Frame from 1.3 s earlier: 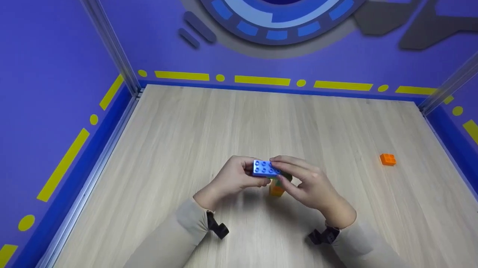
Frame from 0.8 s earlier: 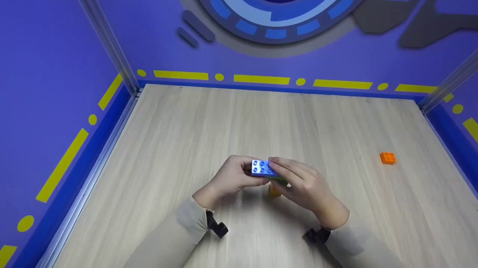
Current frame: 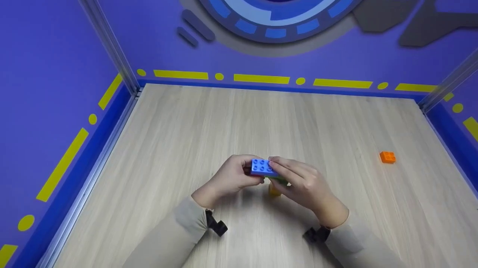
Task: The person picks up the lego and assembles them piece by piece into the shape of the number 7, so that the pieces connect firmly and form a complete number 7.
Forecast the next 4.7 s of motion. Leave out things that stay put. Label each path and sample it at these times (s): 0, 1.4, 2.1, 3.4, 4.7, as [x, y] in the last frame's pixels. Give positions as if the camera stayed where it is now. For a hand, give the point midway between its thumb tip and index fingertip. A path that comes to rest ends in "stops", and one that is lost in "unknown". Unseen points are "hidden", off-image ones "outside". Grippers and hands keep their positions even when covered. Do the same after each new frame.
right hand: [273, 172] [272, 173] [275, 176] [399, 151] [389, 154]

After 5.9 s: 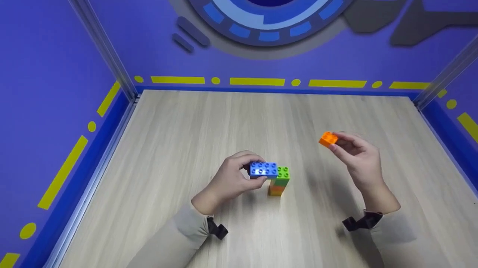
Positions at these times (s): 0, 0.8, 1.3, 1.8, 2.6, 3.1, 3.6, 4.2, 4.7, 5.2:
multicolored lego assembly: [271, 176] [270, 176] [271, 177] [271, 176] [270, 177] [271, 178] [272, 173] [275, 160] [276, 155] [275, 146]
small orange lego brick: [328, 139] [290, 162] [283, 168] [284, 168] [283, 169] [283, 170] [282, 165] [283, 150] [282, 141] [277, 133]
left hand: [268, 175] [268, 175] [268, 175] [268, 175] [268, 175] [264, 177] [263, 170] [262, 153] [260, 143] [255, 138]
right hand: [333, 144] [298, 166] [290, 172] [289, 170] [288, 173] [288, 172] [287, 169] [289, 155] [288, 150] [283, 147]

